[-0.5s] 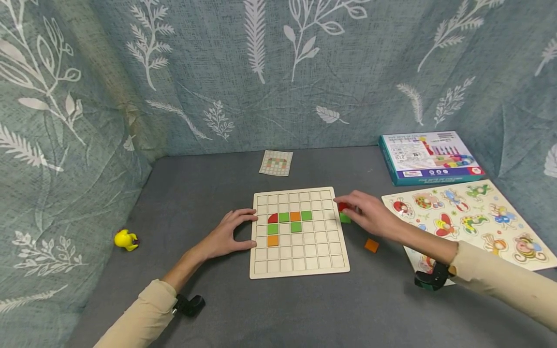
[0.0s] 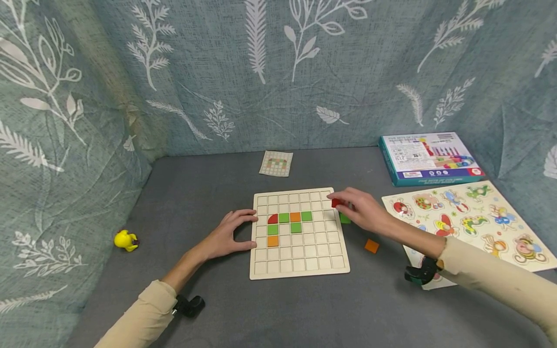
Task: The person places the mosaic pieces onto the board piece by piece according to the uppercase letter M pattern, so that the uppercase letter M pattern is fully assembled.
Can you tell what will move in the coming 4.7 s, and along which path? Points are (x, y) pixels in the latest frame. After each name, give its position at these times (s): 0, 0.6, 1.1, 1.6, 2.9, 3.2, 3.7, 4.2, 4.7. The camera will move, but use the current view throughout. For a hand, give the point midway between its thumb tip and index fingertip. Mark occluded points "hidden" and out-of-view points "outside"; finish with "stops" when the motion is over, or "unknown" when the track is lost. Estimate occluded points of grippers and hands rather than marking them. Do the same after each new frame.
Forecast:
red quarter-circle mosaic piece: (336, 203) (329, 206) (325, 207) (321, 209) (316, 217) stops
right hand: (320, 203) (312, 206) (310, 207) (306, 209) (306, 217) (305, 212) (327, 216) (332, 219) (334, 220)

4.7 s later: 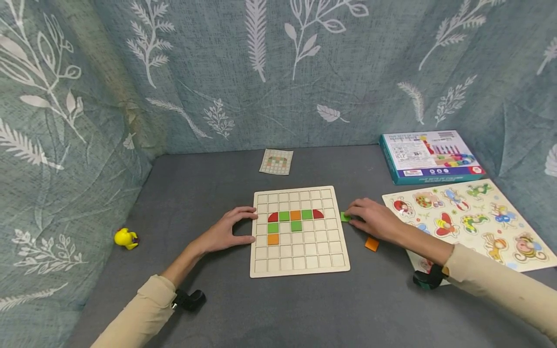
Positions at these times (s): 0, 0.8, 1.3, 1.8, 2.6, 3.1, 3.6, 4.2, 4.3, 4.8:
green square mosaic piece: (346, 217) (345, 217) (346, 214) (347, 213) (344, 214) (336, 219) (324, 222) (320, 224) stops
right hand: (334, 218) (334, 219) (334, 214) (334, 214) (331, 215) (324, 219) (313, 223) (310, 224) stops

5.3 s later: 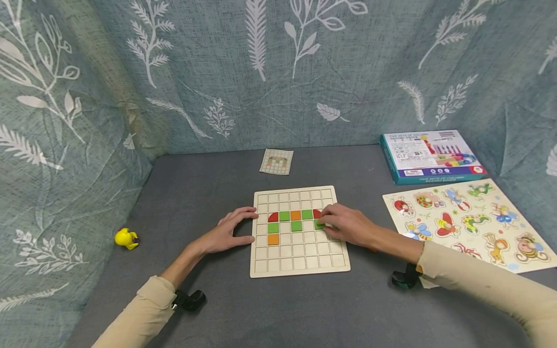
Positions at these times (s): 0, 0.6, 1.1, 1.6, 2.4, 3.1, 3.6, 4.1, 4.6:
right hand: (308, 226) (322, 223) (360, 235) (363, 242) (358, 244) (355, 246) stops

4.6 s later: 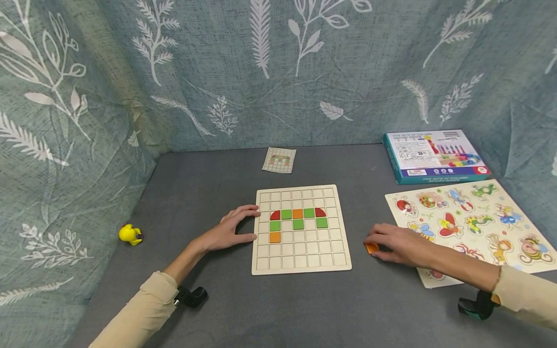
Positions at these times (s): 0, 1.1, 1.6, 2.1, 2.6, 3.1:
orange square mosaic piece: (372, 247) (353, 238) (340, 232) (329, 232) (323, 233) (323, 235)
right hand: (354, 248) (335, 239) (325, 233) (314, 234) (308, 234) (308, 235)

